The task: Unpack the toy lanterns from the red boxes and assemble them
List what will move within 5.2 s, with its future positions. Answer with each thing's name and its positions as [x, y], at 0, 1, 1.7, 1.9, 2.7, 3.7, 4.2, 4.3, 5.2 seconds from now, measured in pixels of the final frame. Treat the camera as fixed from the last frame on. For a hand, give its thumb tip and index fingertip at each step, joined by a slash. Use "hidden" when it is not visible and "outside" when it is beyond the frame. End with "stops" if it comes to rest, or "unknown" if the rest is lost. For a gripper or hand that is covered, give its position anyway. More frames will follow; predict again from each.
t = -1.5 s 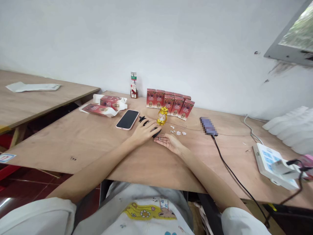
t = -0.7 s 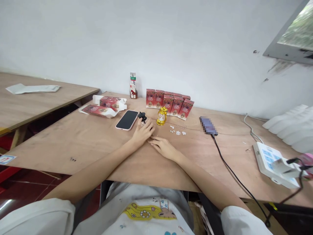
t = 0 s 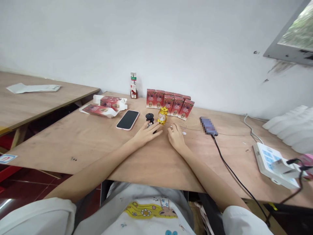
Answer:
black toy lantern: [151, 122] [152, 113] stops
red lantern box: [186, 110] [186, 110] [186, 110] [186, 110] [197, 111] [160, 130] [155, 128] [155, 128] [150, 125]
left hand: [153, 134]/[162, 132] [156, 138]/[156, 128] stops
right hand: [170, 132]/[167, 131] [156, 143]/[153, 134] [191, 108]/[199, 98] [190, 110]/[195, 105] [196, 110]/[206, 102] [177, 129]/[174, 128] [170, 133]/[168, 138] [167, 135]/[166, 138] [182, 128]/[182, 130]

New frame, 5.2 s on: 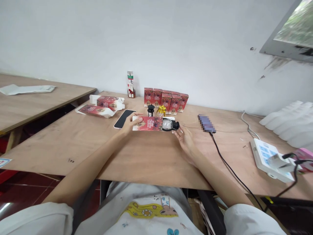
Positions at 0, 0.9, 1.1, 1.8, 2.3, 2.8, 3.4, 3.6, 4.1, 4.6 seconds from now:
red lantern box: [148, 124] [135, 111] [141, 115] [150, 122] [147, 121] [143, 120] [142, 120] [141, 116] [129, 108] [115, 110]
black toy lantern: [169, 125] [176, 136] [178, 135] stops
left hand: [143, 119]/[142, 116] [140, 116]/[144, 114] [147, 124]/[149, 120] [150, 136]/[153, 127] [150, 138]/[154, 128] [147, 134]/[150, 127] [146, 134]/[152, 124] [145, 131]/[147, 123] [134, 115]/[132, 112] unknown
right hand: [180, 126]/[180, 128] [183, 131]/[182, 128] [160, 148]/[157, 142] [155, 140]/[163, 137] [156, 139]/[162, 139] [155, 144]/[157, 142] [156, 142]/[155, 143] [157, 140]/[157, 140] [155, 145]/[152, 142] [162, 140]/[160, 133]

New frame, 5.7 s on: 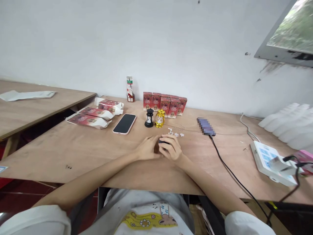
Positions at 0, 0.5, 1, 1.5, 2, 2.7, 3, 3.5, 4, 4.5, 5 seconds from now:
black toy lantern: [161, 144] [163, 141] [156, 129] [151, 138] [151, 135] [150, 134] [150, 135] [151, 136] stops
left hand: [162, 155]/[164, 142] [160, 148]/[162, 140] [152, 132]/[152, 131] [150, 129]/[153, 132] [147, 127]/[150, 130] [145, 125]/[145, 129] [146, 126]/[144, 130] [147, 128]/[145, 131] [146, 129]/[144, 132] stops
right hand: [160, 146]/[157, 146] [169, 140]/[176, 141] [173, 128]/[166, 130] [164, 142]/[160, 136] [166, 133]/[166, 135] [167, 132]/[169, 135] [164, 137]/[167, 139] [162, 138]/[161, 133] [160, 140]/[160, 132] [155, 143]/[158, 133] [161, 141]/[161, 133]

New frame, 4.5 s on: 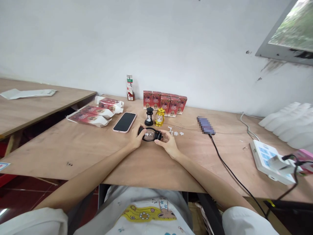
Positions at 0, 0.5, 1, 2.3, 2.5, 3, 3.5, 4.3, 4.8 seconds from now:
black toy lantern: [150, 135] [149, 137] [145, 125] [138, 129] [138, 130] [140, 129] [152, 134] [153, 139] [154, 141]
left hand: [146, 129]/[145, 131] [144, 128]/[144, 130] [139, 120]/[140, 121] [134, 119]/[144, 123] [134, 120]/[144, 122] [139, 118]/[145, 122] [153, 138]/[153, 129] [154, 142]/[155, 134] [153, 144]/[157, 136]
right hand: [154, 141]/[157, 131] [161, 139]/[161, 131] [184, 122]/[184, 122] [184, 130]/[182, 130] [183, 130]/[182, 131] [183, 128]/[182, 130] [162, 136]/[161, 134] [160, 141]/[160, 141] [160, 142]/[160, 144]

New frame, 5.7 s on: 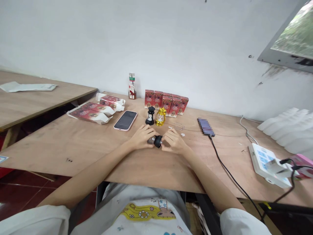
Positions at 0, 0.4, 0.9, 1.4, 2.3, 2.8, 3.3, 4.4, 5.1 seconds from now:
black toy lantern: [155, 140] [155, 140] [153, 137] [153, 137] stops
left hand: [154, 143]/[159, 136] [155, 144]/[159, 136] [152, 141]/[156, 133] [153, 140]/[156, 133] [152, 138]/[155, 128] [152, 139]/[156, 130] [153, 140]/[158, 131] [152, 137]/[156, 126] [153, 138]/[157, 127]
right hand: [162, 142]/[162, 143] [163, 143]/[163, 144] [167, 138]/[167, 138] [173, 127]/[174, 127] [162, 135]/[160, 135] [158, 136]/[159, 138] [158, 137]/[160, 139] [182, 133]/[178, 134] [177, 129]/[176, 128]

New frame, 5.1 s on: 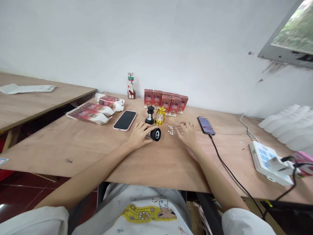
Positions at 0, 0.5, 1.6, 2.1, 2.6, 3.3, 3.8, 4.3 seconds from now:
right hand: [177, 128]/[176, 127] [158, 137]/[159, 138] [157, 137]/[158, 140] [158, 137]/[158, 139] [158, 136]/[158, 138] [158, 136]/[159, 139] [158, 136]/[159, 139] [158, 135]/[157, 137]

